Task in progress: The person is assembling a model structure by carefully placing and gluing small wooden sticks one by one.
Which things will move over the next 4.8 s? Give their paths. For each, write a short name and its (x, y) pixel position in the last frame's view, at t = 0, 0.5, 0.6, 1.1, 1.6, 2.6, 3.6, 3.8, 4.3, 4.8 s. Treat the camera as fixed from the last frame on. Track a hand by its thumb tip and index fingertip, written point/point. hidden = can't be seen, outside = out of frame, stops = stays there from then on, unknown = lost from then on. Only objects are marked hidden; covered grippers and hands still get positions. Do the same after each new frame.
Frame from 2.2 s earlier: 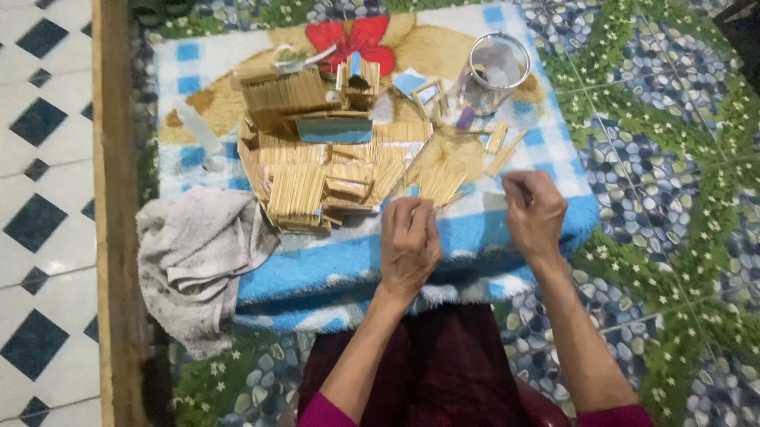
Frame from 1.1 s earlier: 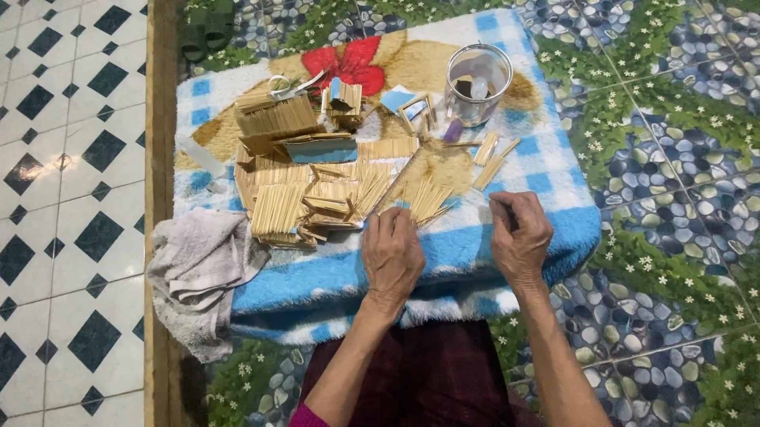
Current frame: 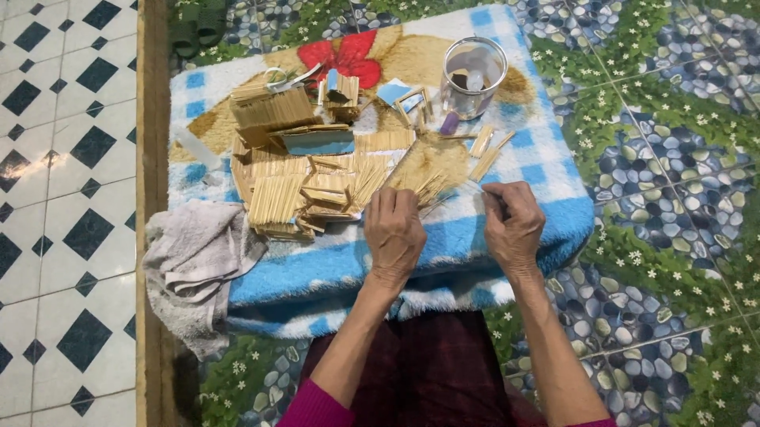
small bunch of thin wooden sticks: hidden hidden hidden (397, 169) (424, 204) (426, 198) (404, 206) (406, 204) (422, 208) (422, 207)
left hand: (413, 196)/(410, 208) (406, 196)/(405, 205) (400, 192)/(401, 200) (396, 182)/(401, 191) (413, 193)/(423, 207) (410, 193)/(419, 200) (393, 193)/(404, 201) (395, 189)/(406, 197) (405, 189)/(417, 201) (411, 192)/(419, 201)
right hand: (489, 190)/(483, 191) (477, 199)/(476, 198) (474, 201)/(475, 199) (452, 201)/(458, 190) (438, 181)/(435, 184) (430, 185)/(434, 183) (459, 181)/(460, 169) (465, 170)/(462, 166) (419, 190)/(427, 186) (419, 185)/(426, 189)

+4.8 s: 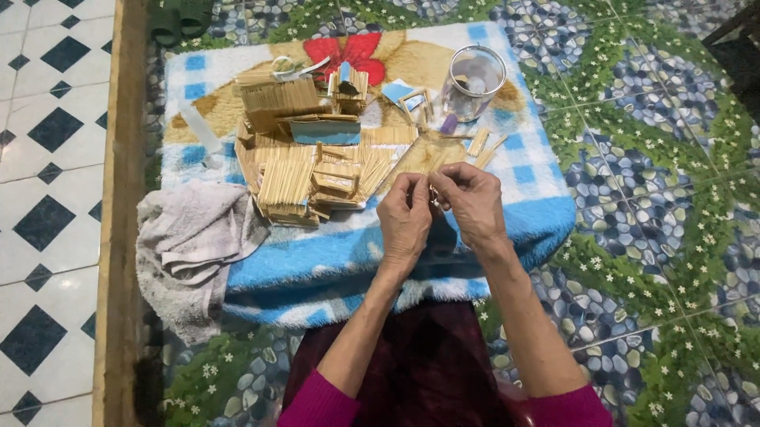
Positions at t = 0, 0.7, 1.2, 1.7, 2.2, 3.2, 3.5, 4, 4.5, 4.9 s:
small bunch of thin wooden sticks: (433, 193) (434, 190) (410, 182) (408, 196) (408, 197) (410, 202) (416, 206) (424, 218) stops
thin wooden stick: hidden hidden (497, 171) (522, 156) (516, 162) (498, 176) (453, 156) (370, 170) (369, 174) hidden
left hand: (425, 178)/(432, 187) (428, 177)/(432, 186) (401, 191)/(410, 198) (401, 208)/(403, 215) (401, 209)/(402, 215) (399, 212)/(401, 219) (402, 215)/(405, 223) (413, 220)/(413, 226) (410, 217)/(411, 225) (404, 217)/(408, 226)
right hand: (431, 172)/(436, 177) (433, 166)/(439, 174) (499, 162)/(510, 160) (507, 164)/(514, 163) (508, 170)/(512, 168) (499, 183)/(504, 180) (459, 159)/(458, 157) (379, 166)/(385, 165) (381, 166)/(378, 164) (433, 165)/(427, 167)

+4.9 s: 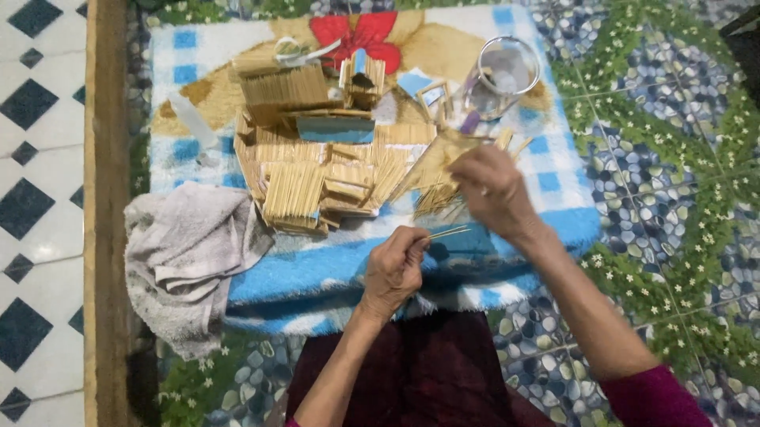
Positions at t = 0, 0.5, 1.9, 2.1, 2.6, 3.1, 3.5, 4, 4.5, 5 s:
small bunch of thin wooden sticks: (445, 232) (411, 233) (404, 232) (401, 233) (403, 231) (401, 230) (396, 231) stops
left hand: (425, 236)/(429, 245) (389, 240)/(396, 250) (387, 240)/(391, 247) (386, 241)/(391, 246) (387, 242)/(391, 247) (386, 242)/(390, 247) (382, 240)/(385, 247) (380, 241)/(384, 249) stops
right hand: (455, 174)/(450, 176) (410, 190)/(409, 194) (405, 176)/(389, 182) (431, 160)/(411, 166) (430, 196)/(411, 197) (425, 193)/(414, 201) (404, 199)/(410, 205) (416, 189)/(421, 198) (381, 183)/(390, 182) (412, 193)/(407, 185)

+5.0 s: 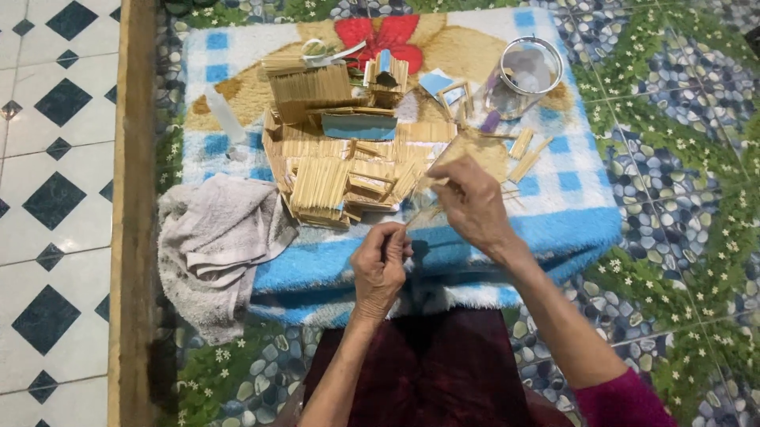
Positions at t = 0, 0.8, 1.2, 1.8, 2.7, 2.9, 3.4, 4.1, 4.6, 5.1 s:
right hand: (435, 184)/(431, 177) (420, 200)/(413, 187) (423, 200)/(414, 189) (455, 197)/(451, 180) (422, 199)/(415, 185) (423, 201)/(418, 186) (418, 212)/(415, 195) (425, 205)/(424, 187) (422, 197)/(416, 196) (441, 194)/(435, 194)

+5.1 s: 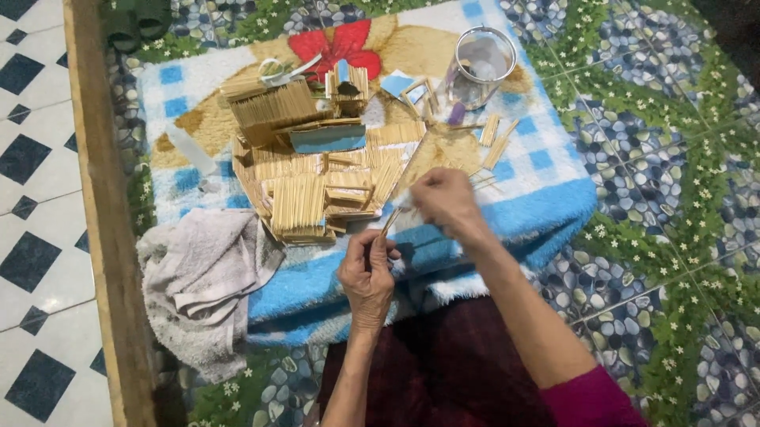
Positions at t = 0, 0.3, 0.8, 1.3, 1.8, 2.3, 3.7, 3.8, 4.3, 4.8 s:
thin wooden stick: hidden hidden hidden hidden hidden hidden (431, 177) (411, 186) (380, 190) hidden
left hand: (378, 232)/(386, 239) (381, 232)/(387, 238) (384, 234)/(391, 241) (382, 235)/(390, 242) (383, 237)/(389, 242) (383, 235)/(389, 241) (432, 232)/(433, 236) (431, 231)/(432, 235) stops
right hand: (414, 194)/(409, 195) (433, 174)/(427, 155) (412, 180)/(400, 160) (402, 183)/(395, 165) (400, 183)/(389, 165) (415, 209)/(407, 195) (450, 169)/(444, 173) (426, 169)/(429, 177) (383, 167)/(391, 176) (417, 156)/(407, 162)

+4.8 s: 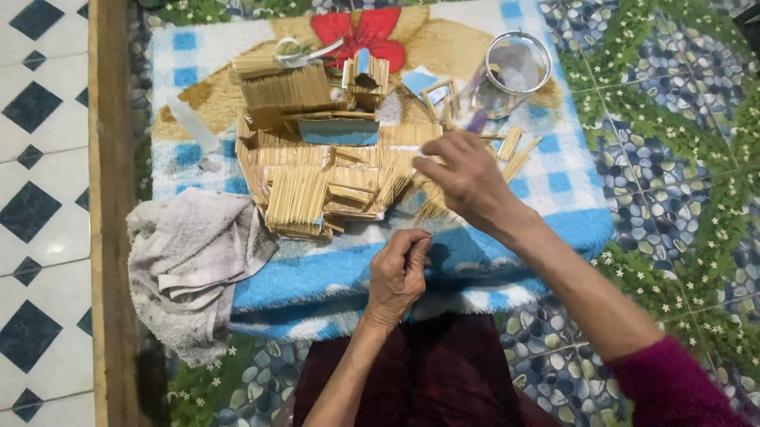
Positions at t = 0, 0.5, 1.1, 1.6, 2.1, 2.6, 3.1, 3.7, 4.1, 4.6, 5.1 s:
thin wooden stick: hidden hidden (418, 237) (399, 239) (402, 240) (395, 198) (386, 193) hidden hidden hidden hidden
left hand: (428, 237)/(431, 242) (410, 246)/(417, 248) (410, 241)/(414, 243) (403, 243)/(400, 226) (399, 255)/(387, 239) (401, 252)/(395, 237) (401, 252)/(397, 236) (412, 247)/(415, 232) (470, 197)/(454, 181) (478, 173)/(469, 165) (487, 171)/(478, 161)
right hand: (429, 161)/(418, 165) (427, 201)/(416, 213) (427, 202)/(410, 207) (413, 241)/(409, 237) (404, 233)/(406, 231) (404, 182)/(407, 189) (392, 177)/(396, 184) (525, 185)/(524, 177) (546, 191)/(545, 187) (557, 190)/(553, 188) (558, 192)/(553, 190)

